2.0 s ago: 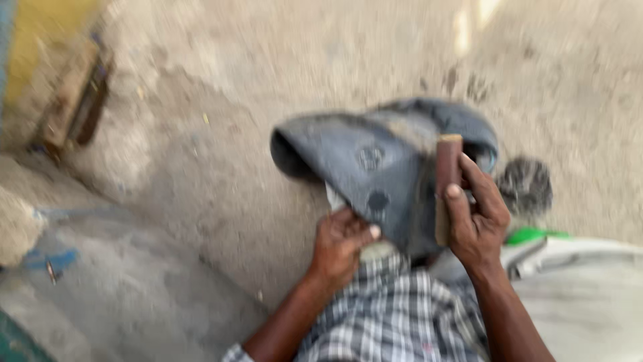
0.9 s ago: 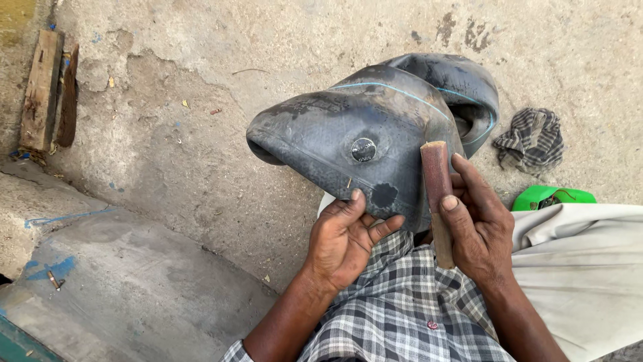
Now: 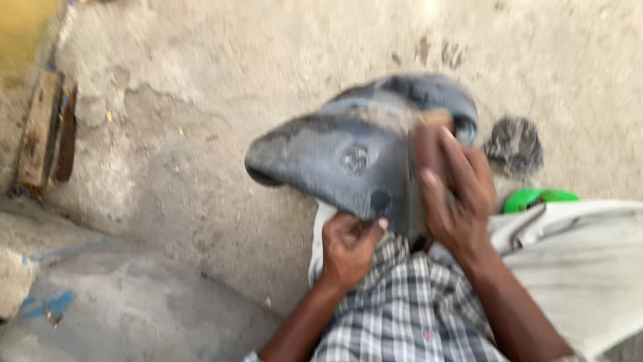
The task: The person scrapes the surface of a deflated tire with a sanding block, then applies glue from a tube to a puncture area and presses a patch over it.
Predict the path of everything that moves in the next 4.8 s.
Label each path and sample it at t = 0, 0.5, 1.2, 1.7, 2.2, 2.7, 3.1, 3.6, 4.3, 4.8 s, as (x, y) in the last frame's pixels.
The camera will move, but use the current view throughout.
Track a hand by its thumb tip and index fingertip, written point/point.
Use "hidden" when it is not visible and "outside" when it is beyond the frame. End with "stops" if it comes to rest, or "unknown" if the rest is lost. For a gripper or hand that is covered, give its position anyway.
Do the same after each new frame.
deflated gray rubber inner tube: (367, 144) (380, 147) (373, 156) (380, 158) (369, 145) (347, 143) (340, 145) (338, 158) (340, 143) (361, 151)
reddish-brown wooden sanding block: (430, 169) (423, 213) (418, 178) (419, 208) (404, 204) (376, 172) (368, 172) (367, 161) (371, 162) (402, 157)
left hand: (384, 219)/(382, 222) (386, 221)/(385, 219) (389, 227)/(388, 229) (384, 233)/(385, 229) (383, 219)/(380, 223) (383, 226)/(378, 226) (378, 223)/(376, 224) (379, 222)/(375, 224) stops
right hand: (424, 179)/(440, 139) (421, 210)/(429, 176) (416, 191)/(421, 156) (413, 204)/(413, 168) (401, 209)/(402, 175) (378, 199)/(373, 167) (374, 198)/(368, 165) (374, 192)/(373, 159) (380, 194)/(380, 163) (396, 176)/(407, 138)

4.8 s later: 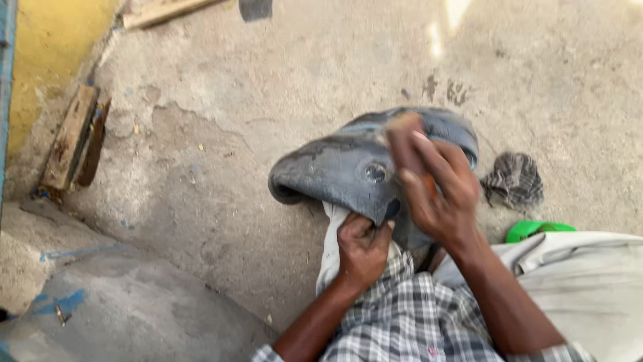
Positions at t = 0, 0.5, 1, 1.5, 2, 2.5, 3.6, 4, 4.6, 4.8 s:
deflated gray rubber inner tube: (372, 161) (386, 166) (380, 147) (375, 162) (382, 174) (383, 165) (378, 172) (378, 170) (386, 152) (391, 157)
reddish-brown wooden sanding block: (412, 163) (419, 231) (409, 195) (410, 162) (435, 212) (412, 248) (432, 209) (430, 214) (440, 213) (443, 217)
left hand: (388, 223)/(385, 224) (390, 219)/(389, 213) (392, 227)/(389, 229) (395, 229)/(390, 233) (393, 233)/(386, 234) (394, 235)/(395, 234) (388, 227)/(387, 230) (387, 225)/(388, 225) (377, 203)/(392, 209) (364, 201)/(386, 201)
right hand: (406, 180)/(417, 146) (417, 209)/(427, 175) (405, 203)/(411, 171) (407, 184)/(416, 152) (429, 206)/(439, 174) (413, 224)/(415, 196) (423, 203)/(430, 171) (424, 204)/(427, 173) (441, 201)/(451, 171) (442, 214)/(453, 181)

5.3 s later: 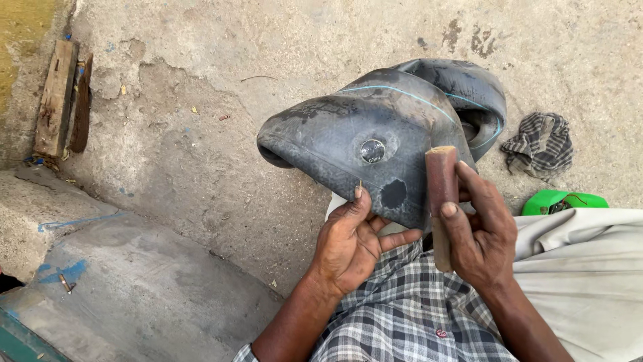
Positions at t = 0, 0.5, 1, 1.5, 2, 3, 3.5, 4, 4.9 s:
deflated gray rubber inner tube: (382, 135) (383, 136) (380, 136) (376, 138) (378, 154) (378, 131) (378, 140) (388, 142) (375, 136)
reddish-brown wooden sanding block: (443, 204) (426, 224) (423, 220) (432, 162) (441, 225) (422, 171) (443, 169) (426, 237) (426, 212)
left hand: (359, 194)/(386, 194) (358, 197)/(388, 198) (366, 195)/(397, 194) (365, 198)/(395, 200) (366, 195)/(392, 193) (372, 197)/(401, 198) (374, 190)/(401, 192) (383, 195)/(408, 196) (367, 200)/(382, 195)
right hand: (449, 202)/(463, 162) (421, 230)/(438, 188) (411, 226)/(421, 190) (422, 192)/(434, 153) (423, 220)/(443, 178) (422, 194)/(431, 158) (434, 183)/(451, 144) (420, 197)/(437, 162) (421, 220)/(439, 183)

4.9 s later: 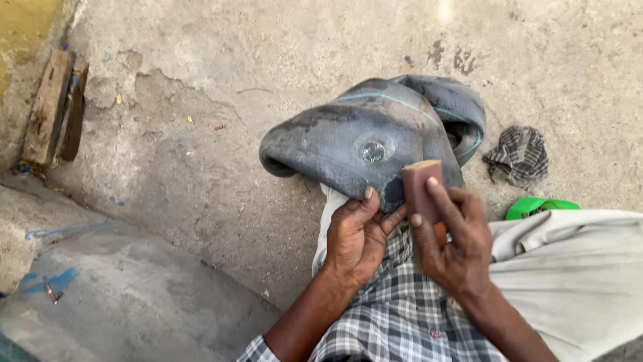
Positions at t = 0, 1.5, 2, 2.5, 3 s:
deflated gray rubber inner tube: (377, 136) (375, 136) (380, 132) (382, 144) (403, 145)
reddish-brown wooden sanding block: (426, 206) (438, 150) (431, 201) (451, 165) (433, 212)
left hand: (369, 196)/(384, 192) (380, 190)/(395, 203) (369, 186)/(389, 183) (369, 198)/(387, 194) (365, 197)/(387, 197)
right hand: (421, 214)/(438, 178) (429, 162)/(445, 123) (428, 199)/(446, 159) (439, 184)/(457, 147) (430, 226)/(439, 192)

